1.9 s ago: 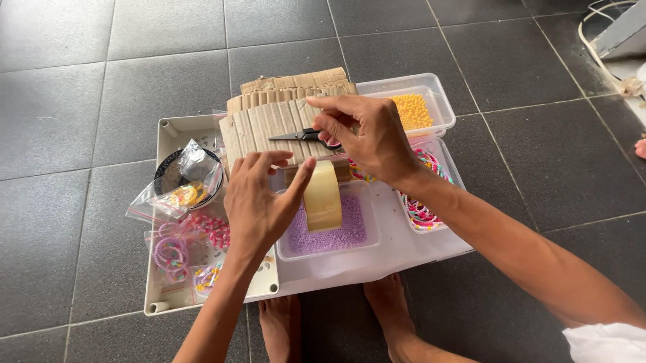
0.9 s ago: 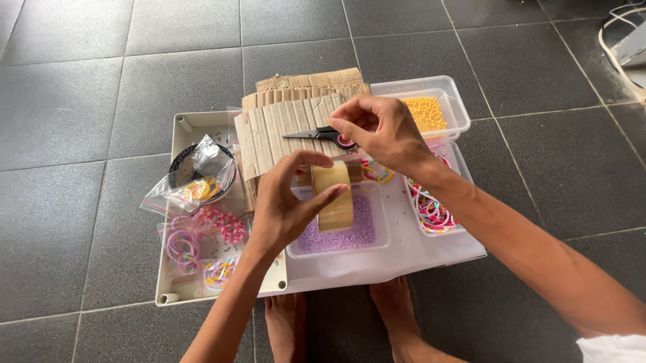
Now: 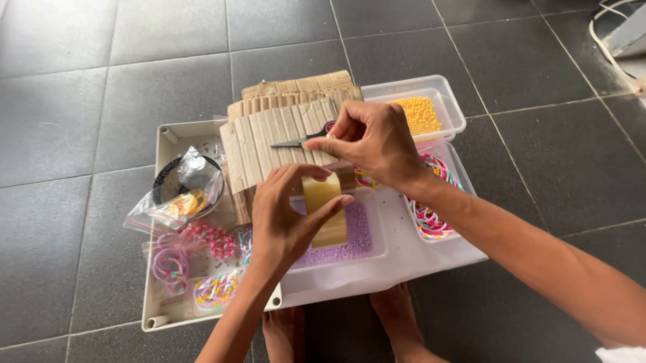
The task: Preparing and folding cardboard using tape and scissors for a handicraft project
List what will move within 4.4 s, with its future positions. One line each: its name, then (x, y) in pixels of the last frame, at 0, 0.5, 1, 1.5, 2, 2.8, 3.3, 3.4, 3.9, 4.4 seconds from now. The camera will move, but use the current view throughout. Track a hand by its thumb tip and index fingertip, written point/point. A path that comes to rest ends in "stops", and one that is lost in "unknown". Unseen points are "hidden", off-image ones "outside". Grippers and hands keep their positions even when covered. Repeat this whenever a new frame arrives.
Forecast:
left hand: (351, 201)/(329, 176) (351, 204)/(331, 179) (350, 203)/(330, 180) (354, 205)/(335, 180) (356, 207)/(335, 183) (338, 201)/(328, 185) stops
right hand: (313, 146)/(332, 139) (320, 146)/(337, 142) (327, 136)/(318, 128) (319, 153)/(322, 145) (336, 165)/(343, 162) (340, 170)/(348, 171) (356, 164)/(349, 178) (343, 171)/(348, 176) (351, 171)/(366, 158) (356, 166)/(349, 155)

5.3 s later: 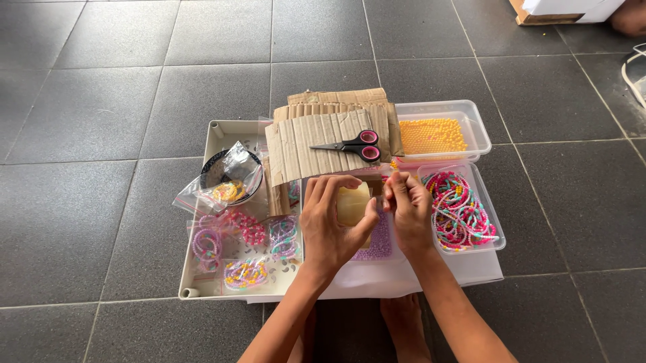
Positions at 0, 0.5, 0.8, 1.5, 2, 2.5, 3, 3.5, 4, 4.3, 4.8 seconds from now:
left hand: (371, 202)/(359, 185) (371, 201)/(359, 186) (370, 201)/(358, 185) (371, 200)/(359, 184) (372, 201)/(358, 185) (370, 202)/(358, 186) (371, 202)/(359, 185) (371, 201)/(359, 186) (364, 192)/(362, 191) (355, 189)/(357, 187) (347, 197)/(345, 188)
right hand: (396, 172)/(387, 188) (381, 178)/(390, 191) (395, 172)/(380, 181) (383, 180)/(385, 168) (395, 177)/(387, 177) (391, 176)/(405, 185) (384, 187)/(401, 185) (394, 184)/(380, 181) (376, 217)/(376, 193) (353, 212)/(362, 178) (361, 206)/(352, 183)

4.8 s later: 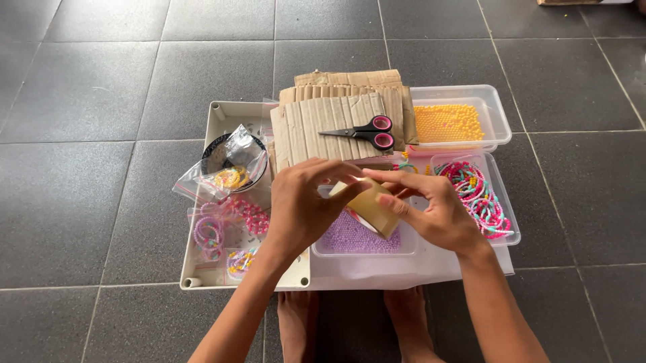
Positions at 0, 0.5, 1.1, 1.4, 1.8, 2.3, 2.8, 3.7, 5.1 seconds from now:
roll of clear packing tape: (371, 208) (366, 205) (345, 209) (342, 223) (302, 214) (327, 207) (334, 207) (335, 208) (341, 213)
black and pink scissors: (359, 132) (359, 132) (357, 120) (380, 102) (386, 139) (391, 170) (391, 174) (392, 182) (374, 190)
corrugated cardboard piece with red print on one side: (330, 129) (330, 129) (333, 125) (352, 121) (363, 196) (363, 212) (365, 215) (365, 221) (365, 221)
left hand: (364, 187)/(361, 177) (351, 173)/(350, 174) (340, 177)/(339, 184) (345, 206)/(347, 203) (273, 176)/(273, 183) (331, 157)/(328, 170) (337, 158)/(331, 162) (331, 168)/(340, 171) (340, 178)/(343, 176)
right hand: (378, 196)/(368, 171) (354, 164)/(349, 114) (363, 135)/(357, 117) (400, 121)/(387, 101) (376, 179)/(379, 175) (371, 191)/(378, 167) (375, 185)/(378, 177) (368, 191)/(363, 187) (360, 196)/(370, 170)

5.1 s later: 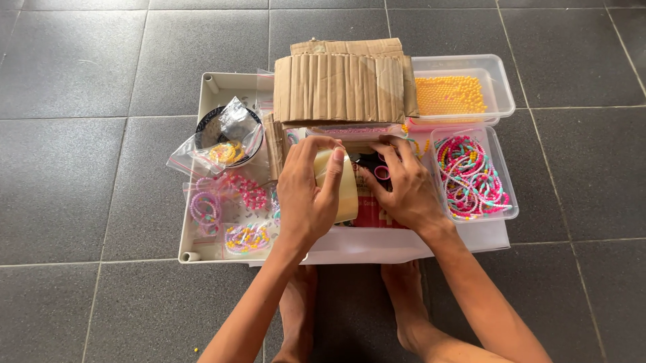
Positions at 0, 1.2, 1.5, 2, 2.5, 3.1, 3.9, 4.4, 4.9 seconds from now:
roll of clear packing tape: (339, 187) (328, 189) (338, 194) (319, 189) (323, 185) (352, 183) (351, 179) stops
black and pink scissors: (372, 165) (389, 156) (392, 155) (398, 161) (430, 51) (408, 51) (394, 172) (380, 173) (385, 169)
corrugated cardboard piece with red print on one side: (365, 199) (361, 193) (369, 195) (354, 196) (348, 74) (336, 84) stops
left hand: (338, 151)/(340, 149) (317, 159)/(333, 164) (335, 169)/(348, 175) (308, 159)/(324, 164) (313, 150)/(329, 156) (356, 147)/(362, 157) (360, 138)/(361, 147) (363, 135)/(362, 145) (360, 165)/(372, 145)
right hand: (359, 171)/(368, 144) (379, 163)/(387, 143) (379, 165)/(385, 143) (388, 176)/(392, 153) (408, 64)/(424, 35) (398, 56)/(397, 36) (378, 169)/(383, 158) (374, 175)/(372, 154) (384, 178)/(376, 156)

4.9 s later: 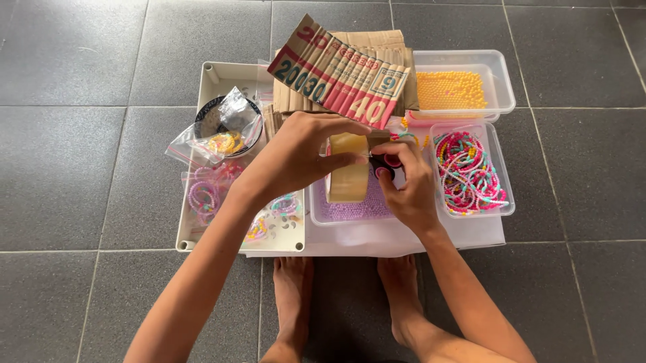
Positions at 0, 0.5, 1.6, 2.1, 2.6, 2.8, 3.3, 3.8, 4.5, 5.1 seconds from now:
black and pink scissors: (383, 163) (435, 143) (396, 169) (399, 162) (333, 201) (330, 208) (394, 171) (405, 161) (400, 160) (385, 156)
left hand: (357, 156)/(370, 137) (360, 144)/(359, 145) (352, 134)/(358, 141) (354, 125)/(356, 129) (345, 117)/(346, 127) (345, 118)/(347, 127) (361, 129)/(362, 134) (359, 136)/(361, 114) (363, 132)/(356, 132) (358, 133)/(349, 133)
right hand: (382, 172)/(374, 150) (419, 156)/(414, 154) (371, 178)/(382, 172) (384, 184)/(393, 144) (346, 209)/(340, 178) (344, 217)/(333, 188) (388, 191)/(387, 154) (402, 194)/(401, 147) (405, 190)/(400, 148) (409, 175)/(386, 146)

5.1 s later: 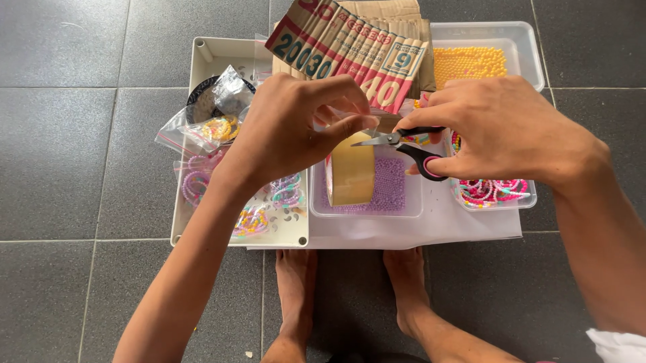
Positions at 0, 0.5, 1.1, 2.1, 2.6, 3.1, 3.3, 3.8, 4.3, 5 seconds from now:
black and pink scissors: (401, 142) (401, 145) (404, 146) (392, 147) (394, 144) (392, 148) (391, 149) (380, 146) (383, 141) (424, 129)
left hand: (374, 118)/(363, 117) (369, 115)/(358, 123) (370, 118)/(360, 124) (368, 115)/(356, 123) (368, 115)/(358, 124) (367, 113)/(354, 121) (364, 111)/(353, 120) (366, 114)/(353, 121) (365, 111)/(351, 121) (319, 74)/(341, 115)
right hand: (428, 164)/(402, 131) (428, 165)/(399, 138) (440, 166)/(402, 136) (421, 172)/(395, 134) (427, 158)/(404, 138) (421, 170)/(395, 138) (420, 173)/(396, 139) (410, 161)/(394, 140) (416, 156)/(399, 136) (464, 150)/(419, 111)

